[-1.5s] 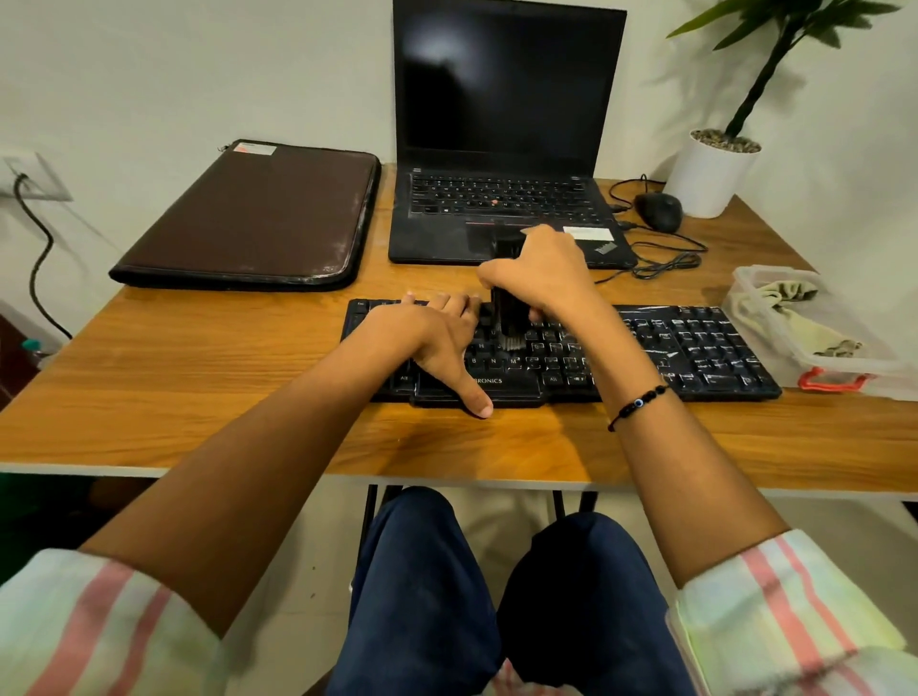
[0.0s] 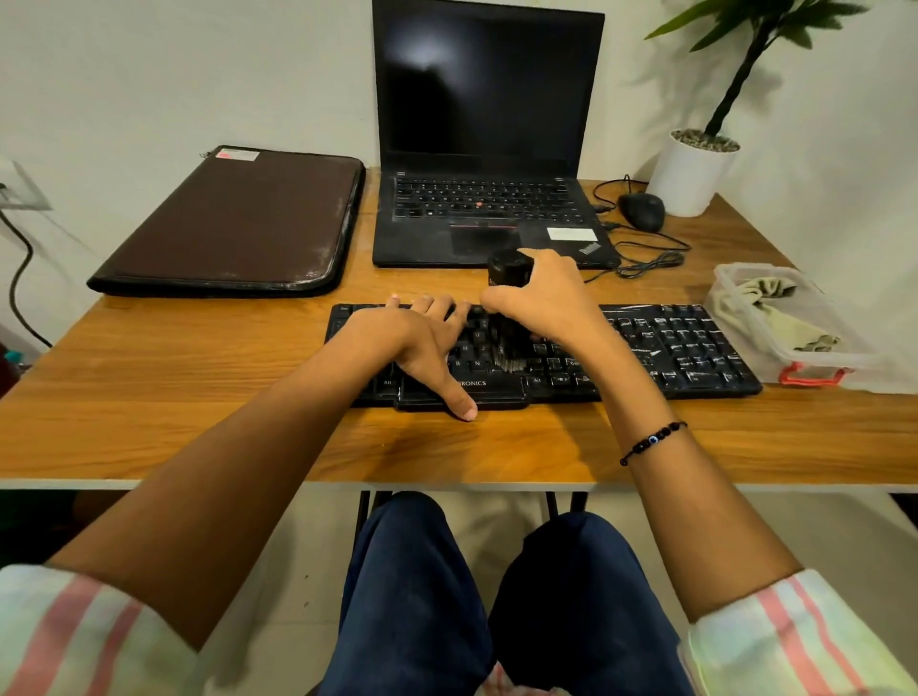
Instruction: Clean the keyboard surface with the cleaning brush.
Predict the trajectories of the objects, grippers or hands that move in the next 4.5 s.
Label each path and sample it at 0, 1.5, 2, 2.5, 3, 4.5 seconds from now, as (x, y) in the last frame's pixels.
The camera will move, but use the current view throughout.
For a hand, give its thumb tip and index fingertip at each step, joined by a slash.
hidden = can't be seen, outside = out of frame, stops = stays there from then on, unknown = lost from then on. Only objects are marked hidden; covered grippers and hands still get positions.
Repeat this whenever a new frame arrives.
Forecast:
black cleaning brush: (509, 304) (533, 254) (525, 272) (526, 266) (541, 265) (566, 266)
left hand: (473, 411)/(465, 293) (507, 406)/(487, 288) (507, 408)/(490, 289) (510, 406)/(504, 292) stops
right hand: (481, 294)/(503, 296) (514, 240)/(531, 246) (499, 258)/(520, 256) (502, 251)/(523, 247) (520, 247)/(538, 246) (544, 247)/(561, 248)

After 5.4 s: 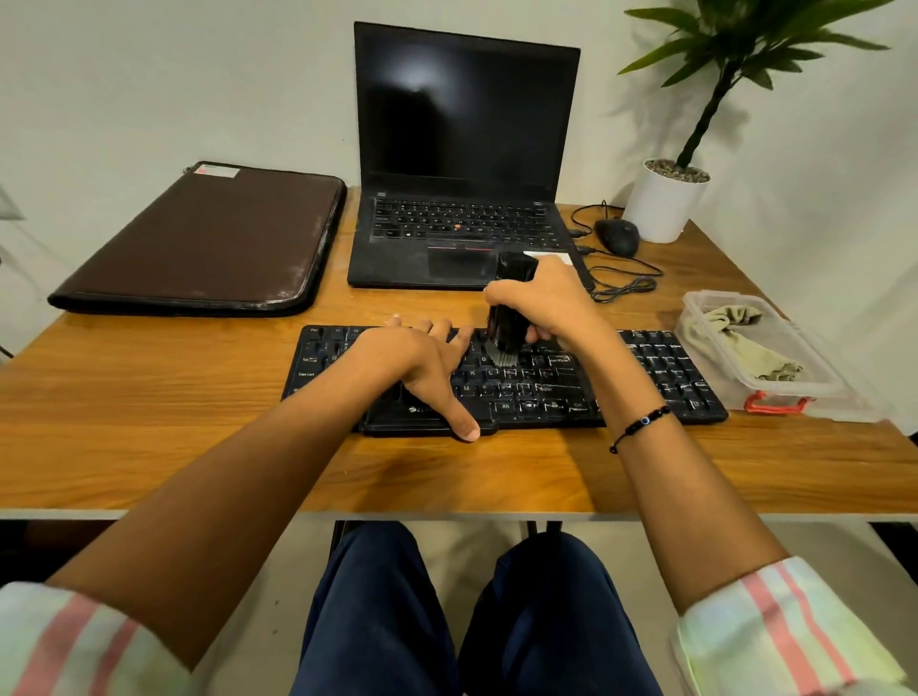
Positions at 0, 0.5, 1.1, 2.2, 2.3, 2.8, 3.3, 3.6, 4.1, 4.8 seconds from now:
black cleaning brush: (509, 307) (501, 301) (499, 320) (508, 316) (515, 328) (502, 345) (505, 344) (507, 339) (533, 346) (540, 323)
left hand: (476, 433)/(470, 315) (476, 433)/(466, 317) (475, 434)/(466, 316) (475, 432)/(467, 317) (474, 432)/(468, 316) (472, 434)/(466, 321) (473, 433)/(466, 320) (474, 432)/(469, 319) (507, 436)/(493, 319) (517, 432)/(491, 312)
right hand: (488, 289)/(503, 296) (478, 284)/(496, 285) (478, 308)/(497, 310) (484, 305)/(502, 305) (488, 314)/(505, 316) (472, 327)/(490, 332) (471, 342)/(494, 338) (471, 332)/(493, 323) (506, 333)/(527, 338) (513, 311)/(534, 316)

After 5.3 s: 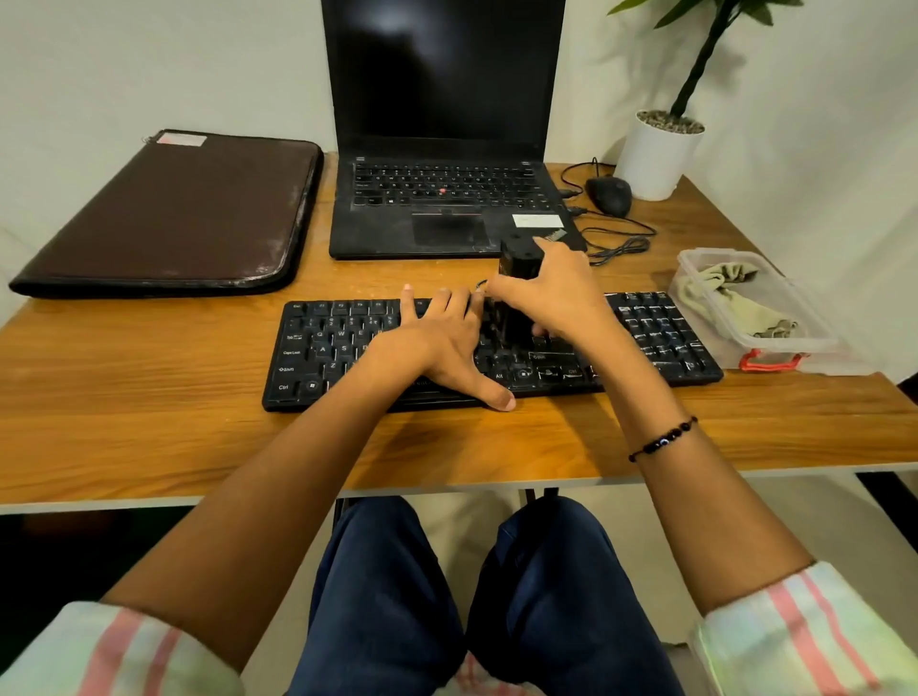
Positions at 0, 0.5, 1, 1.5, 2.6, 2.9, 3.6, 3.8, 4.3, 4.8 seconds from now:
black cleaning brush: (516, 293) (509, 262) (519, 266) (536, 273) (554, 269) (537, 276) (526, 275) (522, 267) (521, 264) (529, 279)
left hand: (511, 403)/(477, 284) (512, 402)/(477, 287) (513, 403)/(486, 285) (512, 403)/(504, 293) (511, 404)/(506, 292) (511, 402)/(498, 289) (512, 404)/(487, 285) (511, 403)/(489, 284) (513, 403)/(487, 288) (512, 403)/(498, 292)
right hand: (488, 279)/(508, 281) (483, 247)/(503, 245) (496, 245)/(510, 247) (513, 255)/(528, 261) (532, 248)/(546, 255) (512, 258)/(531, 268) (506, 258)/(526, 269) (499, 249)/(519, 255) (496, 247)/(515, 238) (506, 259)/(526, 261)

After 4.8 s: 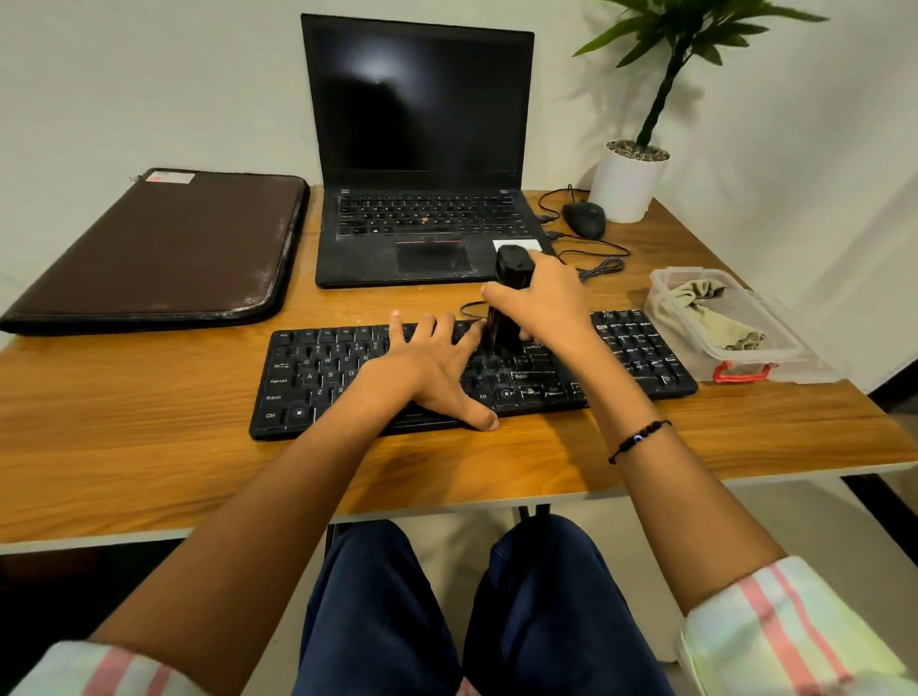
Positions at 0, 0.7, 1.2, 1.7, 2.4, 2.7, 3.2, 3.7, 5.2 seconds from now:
black cleaning brush: (508, 301) (524, 316) (513, 316) (504, 348) (503, 343) (501, 336) (537, 320) (568, 326) (546, 323)
left hand: (497, 422)/(480, 314) (496, 421)/(489, 317) (495, 423)/(475, 310) (495, 421)/(469, 324) (494, 421)/(469, 316) (492, 422)/(465, 322) (518, 421)/(494, 312) stops
right hand: (485, 283)/(504, 285) (499, 308)/(520, 315) (485, 317)/(503, 307) (468, 333)/(488, 329) (475, 324)/(495, 326) (472, 320)/(491, 313) (505, 315)/(530, 302) (537, 313)/(558, 312) (519, 306)/(536, 309)

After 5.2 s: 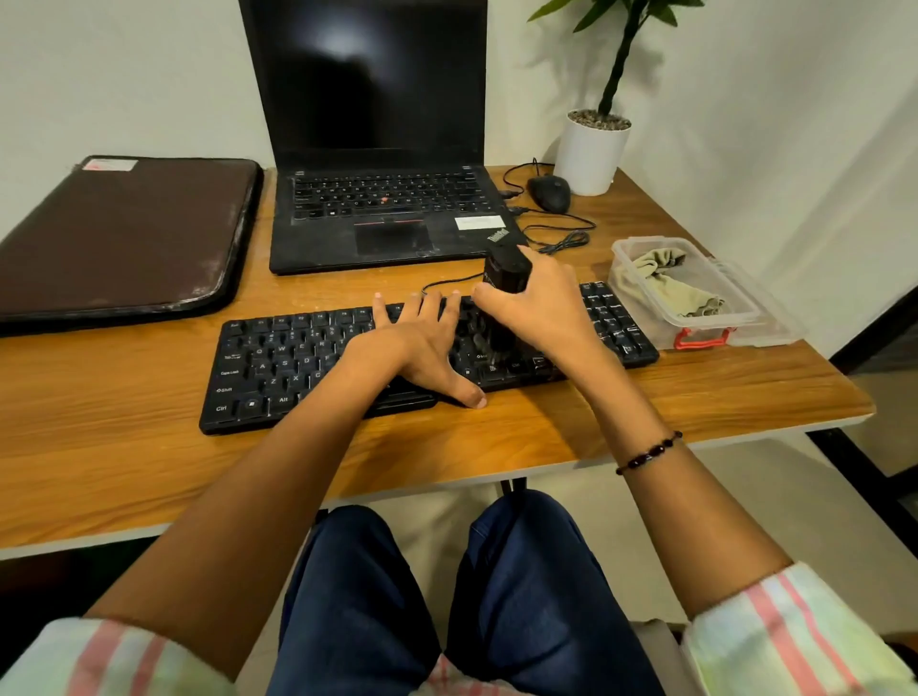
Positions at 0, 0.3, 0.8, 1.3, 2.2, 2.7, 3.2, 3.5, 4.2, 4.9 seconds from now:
black cleaning brush: (502, 299) (507, 299) (500, 294) (470, 284) (487, 263) (482, 258) (476, 253) (498, 259) (501, 272) (489, 269)
right hand: (474, 283)/(492, 285) (475, 284)/(495, 285) (471, 280)/(491, 281) (445, 273)/(466, 273) (455, 251)/(479, 246) (451, 243)/(474, 239) (454, 240)/(473, 236) (476, 243)/(491, 239) (477, 256)/(493, 256) (463, 261)/(480, 256)

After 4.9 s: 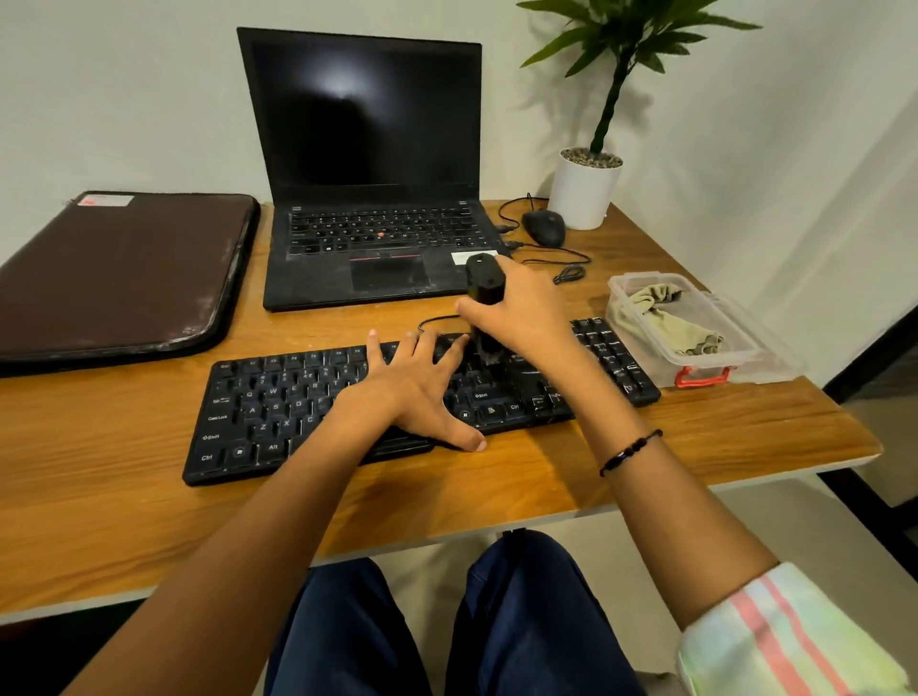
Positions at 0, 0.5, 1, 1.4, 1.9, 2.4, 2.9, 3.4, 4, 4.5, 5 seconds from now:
black cleaning brush: (486, 307) (504, 333) (529, 303) (530, 288) (524, 288) (530, 289) (550, 279) (554, 272) (544, 296) (527, 307) (531, 306)
left hand: (485, 440)/(463, 328) (483, 439)/(467, 327) (499, 437)/(468, 323) (532, 428)/(492, 320) (534, 427)/(491, 324) stops
right hand: (460, 299)/(477, 294) (475, 317)/(493, 321) (499, 289)/(516, 282) (500, 278)/(519, 272) (498, 274)/(512, 263) (504, 275)/(520, 270) (528, 277)/(550, 259) (526, 274)/(548, 262) (525, 278)/(544, 283) (501, 291)/(519, 295) (507, 296)/(524, 292)

